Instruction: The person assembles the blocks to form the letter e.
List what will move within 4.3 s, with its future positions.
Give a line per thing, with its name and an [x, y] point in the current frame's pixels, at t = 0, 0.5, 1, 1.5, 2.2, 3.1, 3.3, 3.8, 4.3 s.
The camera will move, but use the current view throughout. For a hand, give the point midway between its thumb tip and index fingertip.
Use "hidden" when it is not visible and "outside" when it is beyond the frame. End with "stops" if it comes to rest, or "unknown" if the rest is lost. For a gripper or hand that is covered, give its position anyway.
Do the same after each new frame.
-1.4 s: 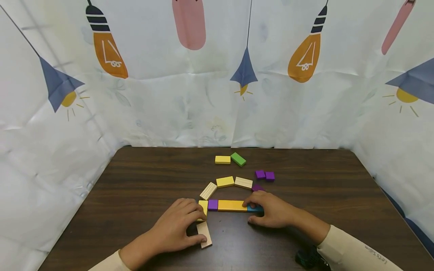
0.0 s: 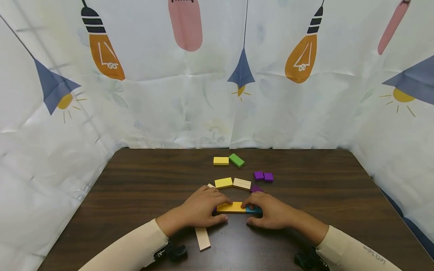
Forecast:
right hand: [238, 217] [238, 216] [238, 216] [240, 190] [237, 162] [231, 163] [232, 163] [234, 164] [238, 165]

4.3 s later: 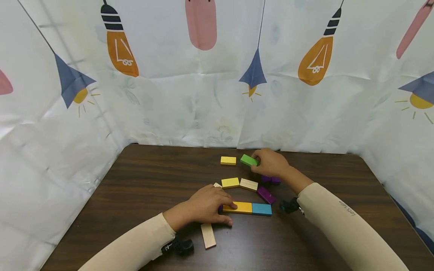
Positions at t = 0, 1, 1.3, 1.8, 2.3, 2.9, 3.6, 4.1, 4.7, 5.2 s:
green rectangular block: [249, 161] [257, 188] [256, 195] [251, 206] [247, 217] [242, 227] [235, 238] [232, 244] [228, 251] [226, 255]
right hand: [246, 165] [255, 194] [255, 200] [250, 211] [245, 223] [239, 234] [233, 245] [229, 251] [225, 260] [221, 264]

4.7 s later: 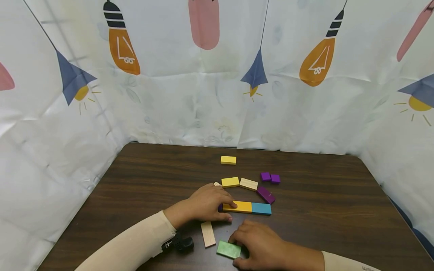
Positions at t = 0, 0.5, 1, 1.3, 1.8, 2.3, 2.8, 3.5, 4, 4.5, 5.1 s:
right hand: [225, 258] [221, 263] [220, 264] [220, 255] [229, 215] [232, 190] [233, 176] [231, 165] [228, 163] [226, 162] [223, 161]

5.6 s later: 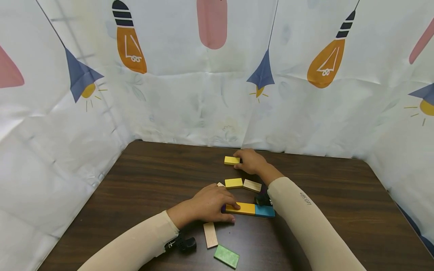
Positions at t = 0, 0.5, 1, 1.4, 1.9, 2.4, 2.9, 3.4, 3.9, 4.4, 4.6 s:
yellow rectangular block: [232, 160] [233, 161] [238, 165] [244, 168] [253, 172] [254, 181] [256, 194] [259, 205] [260, 215] [262, 223] [262, 228]
right hand: [227, 162] [226, 163] [232, 167] [237, 170] [246, 174] [248, 185] [250, 199] [253, 210] [254, 220] [255, 227] [255, 232]

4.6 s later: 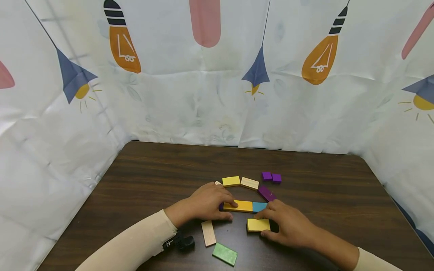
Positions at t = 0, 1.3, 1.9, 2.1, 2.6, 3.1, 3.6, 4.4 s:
yellow rectangular block: [258, 225] [253, 246] [251, 253] stops
right hand: [252, 230] [245, 252] [244, 259] [244, 260] [244, 262] [243, 262] [247, 241] [263, 197]

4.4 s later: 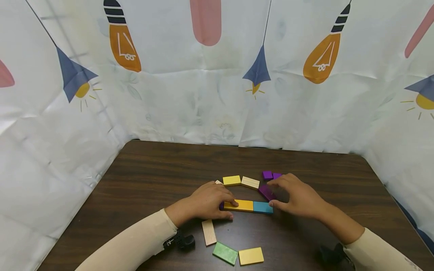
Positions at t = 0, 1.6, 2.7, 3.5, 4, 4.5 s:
small purple cube: [267, 175] [267, 176] [269, 175] [274, 189] [275, 202] [275, 213]
right hand: [263, 197] [262, 178] [262, 176] [268, 193] [268, 205] [267, 216]

